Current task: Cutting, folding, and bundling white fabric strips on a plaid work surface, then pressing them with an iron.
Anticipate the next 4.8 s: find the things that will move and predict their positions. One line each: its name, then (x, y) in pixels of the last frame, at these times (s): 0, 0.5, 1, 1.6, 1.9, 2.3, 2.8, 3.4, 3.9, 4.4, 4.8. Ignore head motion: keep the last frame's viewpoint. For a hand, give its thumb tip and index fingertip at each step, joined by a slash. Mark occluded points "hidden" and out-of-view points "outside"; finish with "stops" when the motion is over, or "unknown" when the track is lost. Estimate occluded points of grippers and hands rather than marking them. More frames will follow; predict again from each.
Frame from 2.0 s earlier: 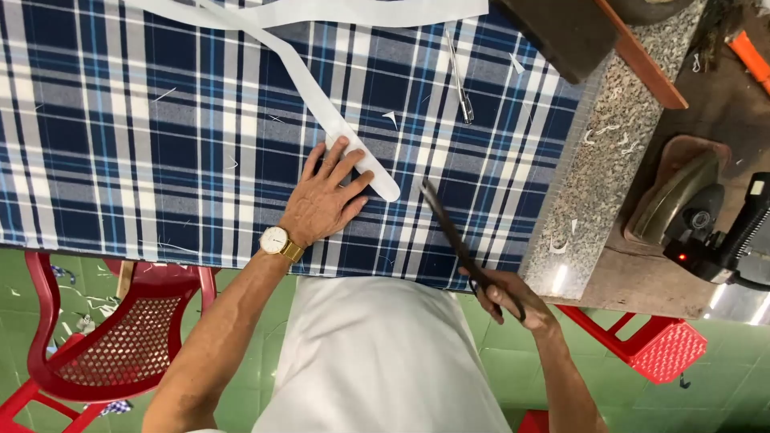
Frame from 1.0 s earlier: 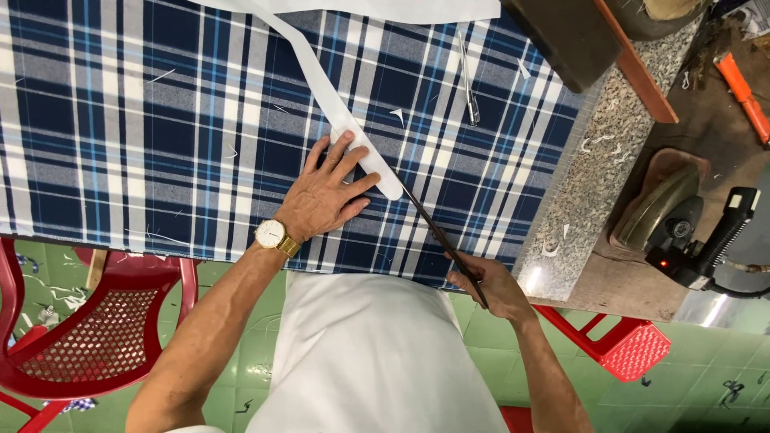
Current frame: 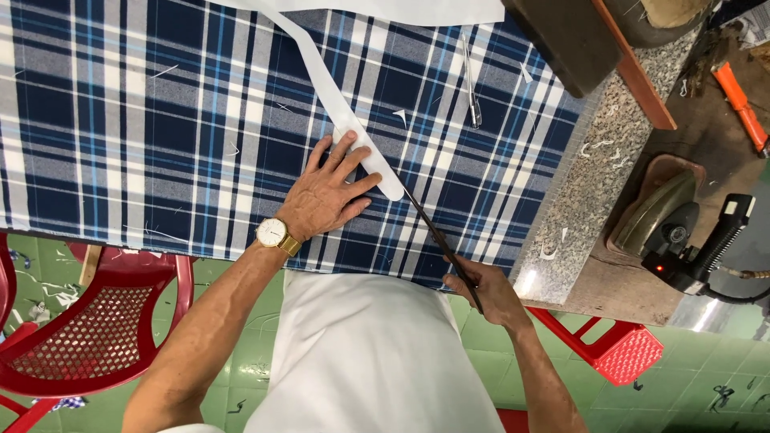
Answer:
large dark tailor's scissors: (444, 247) (445, 245) (444, 247) (440, 244) (438, 237) (494, 236) (470, 241) (425, 237) (414, 238) stops
long white fabric strip with rounded end: (306, 48) (304, 42) (302, 39) (303, 38) (303, 40) outside outside (85, 198) (80, 194) (74, 196) (72, 200)
left hand: (373, 200)/(382, 177) (372, 201)/(382, 178) (373, 201)/(380, 178) (373, 201)/(373, 178) (373, 201)/(372, 177) (375, 201)/(373, 182) (379, 179)/(376, 172) (406, 189)/(396, 201) (401, 188)/(393, 204) stops
right hand: (446, 279)/(445, 258) (447, 280)/(446, 259) (446, 276)/(443, 260) (438, 271)/(438, 250) (438, 271)/(439, 252) (481, 273)/(480, 253) (456, 280)/(456, 260) (421, 302)/(408, 252) (405, 300)/(402, 248) (405, 298)/(402, 250) (404, 294)/(403, 251)

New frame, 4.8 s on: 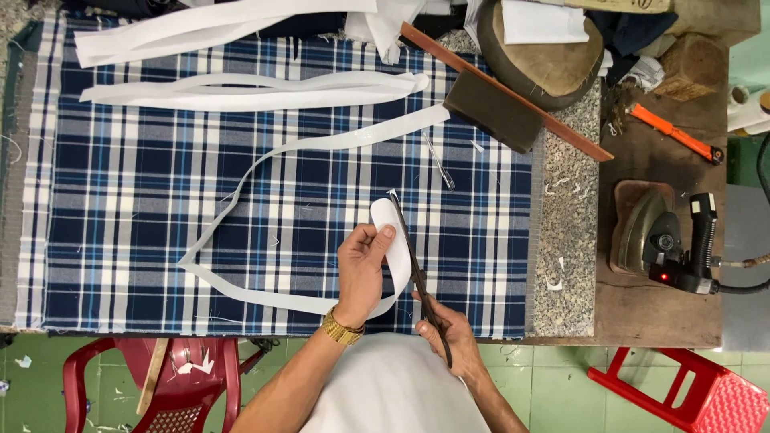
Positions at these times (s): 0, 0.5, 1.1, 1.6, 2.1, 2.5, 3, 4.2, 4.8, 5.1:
large dark tailor's scissors: (419, 279) (420, 278) (461, 253) (478, 248) (488, 237) stops
long white fabric strip with rounded end: (186, 263) (184, 263) (185, 263) (188, 262) (166, 236) (162, 197) (147, 134) (170, 131) (168, 188) (194, 248)
left hand: (389, 231)/(390, 242) (390, 231)/(390, 242) (392, 231)/(391, 238) (394, 237)/(394, 226) (390, 253)/(393, 218) (393, 267)/(410, 233) (364, 240)/(372, 238) (382, 259)/(385, 241) (396, 238)/(396, 218) (394, 241)/(389, 217)
right hand: (418, 322)/(413, 292) (418, 320)/(413, 291) (450, 294)/(460, 269) (462, 280)/(478, 269) (482, 278)/(497, 254) (419, 259)/(413, 256) (438, 257)/(436, 248) (421, 270)/(419, 252) (486, 282)/(488, 262) (485, 280)/(495, 252)

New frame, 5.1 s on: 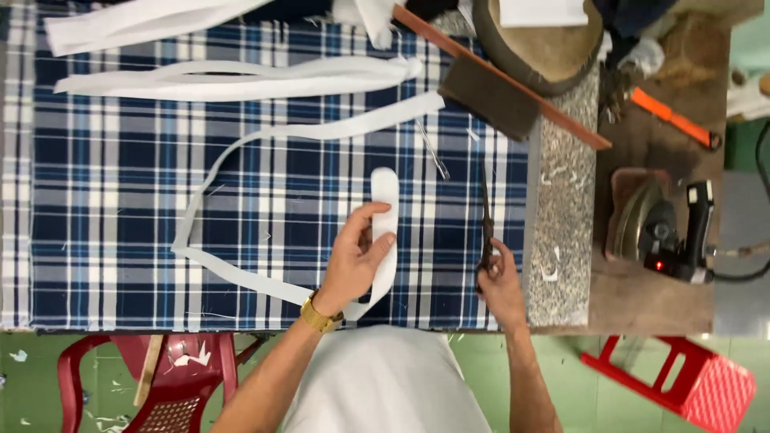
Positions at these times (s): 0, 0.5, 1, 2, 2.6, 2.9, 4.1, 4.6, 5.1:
large dark tailor's scissors: (487, 229) (413, 271) (411, 280) stops
long white fabric strip with rounded end: (180, 247) (198, 263) (194, 262) stops
right hand: (482, 272)/(492, 243) (425, 317)/(403, 275) (414, 332)/(402, 283) (407, 328)/(410, 282) (411, 331)/(407, 286) (410, 328)/(409, 283) (412, 325)/(408, 285) (409, 321)/(406, 284) (409, 318)/(408, 284)

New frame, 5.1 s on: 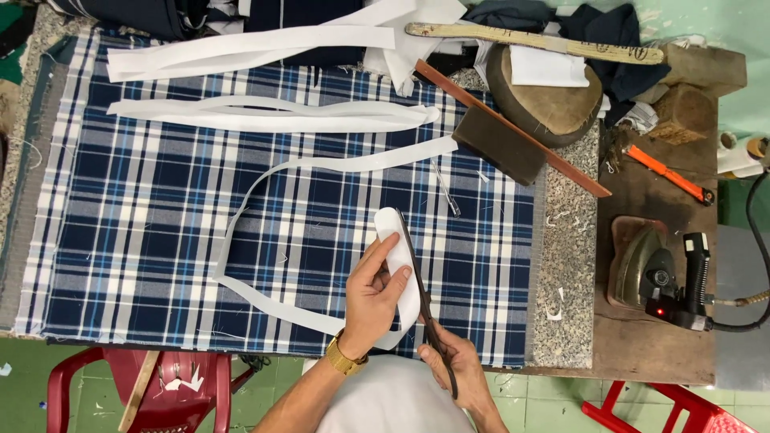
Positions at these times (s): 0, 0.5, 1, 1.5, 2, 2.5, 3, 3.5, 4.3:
large dark tailor's scissors: (425, 306) (429, 295) (512, 255) (512, 255) (513, 253) (514, 249) (512, 256) stops
long white fabric strip with rounded end: (220, 277) (224, 277) (238, 281) (161, 172) (156, 123) (227, 164) (240, 178) (263, 208) (263, 199)
left hand: (407, 271)/(398, 236) (403, 265)/(395, 232) (189, 217)/(179, 208) outside (393, 116)/(398, 99) (365, 180)/(364, 176) (347, 208)/(350, 206) (359, 248)/(364, 249) (407, 282)/(415, 272)
right hand: (419, 346)/(418, 313) (423, 334)/(425, 305) (494, 288)/(508, 277) (499, 298)/(519, 274) (501, 296)/(518, 272) (498, 281)/(508, 267) (327, 317)/(317, 300) (437, 287)/(446, 265) (438, 308)/(444, 291)

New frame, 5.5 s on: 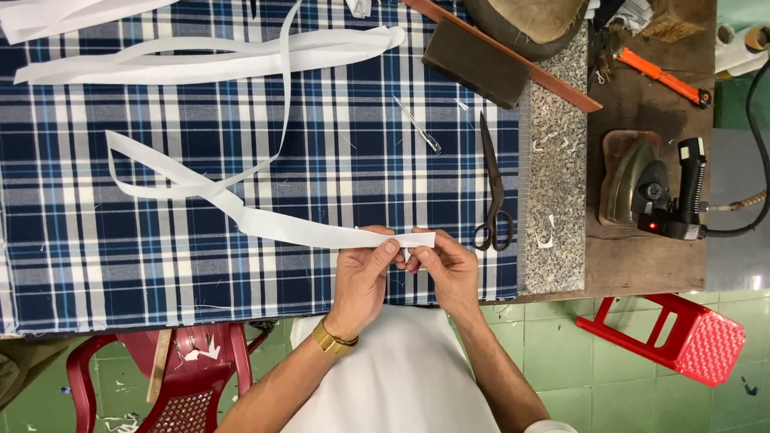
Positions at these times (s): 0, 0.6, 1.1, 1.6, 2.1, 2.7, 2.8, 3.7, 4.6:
large dark tailor's scissors: (496, 189) (496, 189) (496, 189) (496, 189) (495, 190) (428, 256) (417, 256) (418, 261) (477, 197)
long white fabric strip with rounded end: (217, 192) (216, 193) (220, 193) (224, 191) (224, 183) (205, 182) (204, 179) (208, 182) (232, 174)
left hand: (394, 242)/(395, 233) (392, 238)/(393, 230) (408, 240)/(412, 232) (400, 231)/(403, 229) (369, 219)/(370, 219) (353, 202)/(356, 201) (350, 200)/(353, 198) (353, 200)/(351, 205) (393, 266)/(393, 264)
right hand: (419, 249)/(415, 229) (419, 242)/(413, 230) (418, 236)/(410, 229) (410, 236)/(403, 239) (486, 238)/(489, 216) (438, 300)/(422, 262) (428, 308)/(417, 264) (418, 309)/(422, 266) (466, 227)/(479, 206)

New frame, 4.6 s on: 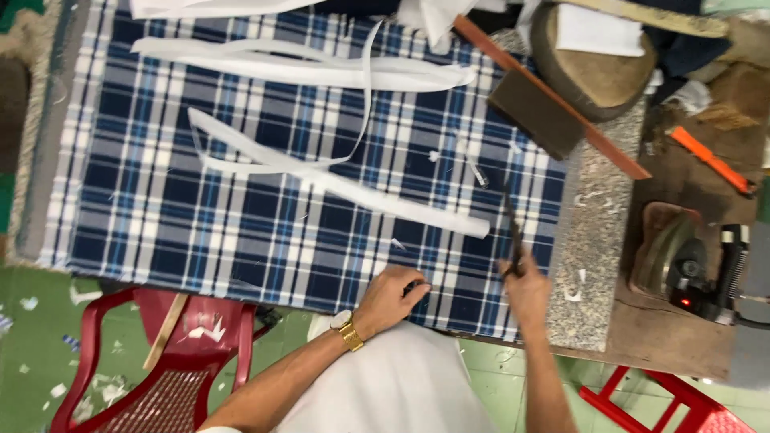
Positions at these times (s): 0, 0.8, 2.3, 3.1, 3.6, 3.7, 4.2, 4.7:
large dark tailor's scissors: (515, 238) (530, 211) stops
long white fabric strip with rounded end: (301, 170) (304, 176) (329, 147) (319, 88) (318, 42) stops
white fabric strip with square ends: (217, 6) (217, 6) (217, 6) (217, 6) outside outside outside (388, 187)
left hand: (427, 285)/(426, 283) (314, 188)/(314, 157) (309, 183)/(324, 156) (241, 90)/(256, 84) (313, 6)/outside (315, 0)/outside (316, 28)/(355, 15) (315, 212)/(350, 197)
right hand: (499, 264)/(515, 247) (421, 251)/(420, 239) (360, 266)/(335, 220) (466, 78)/(456, 89) (478, 169)/(479, 161) (496, 215)/(490, 210) (452, 225)/(450, 210) (479, 225)/(471, 211)

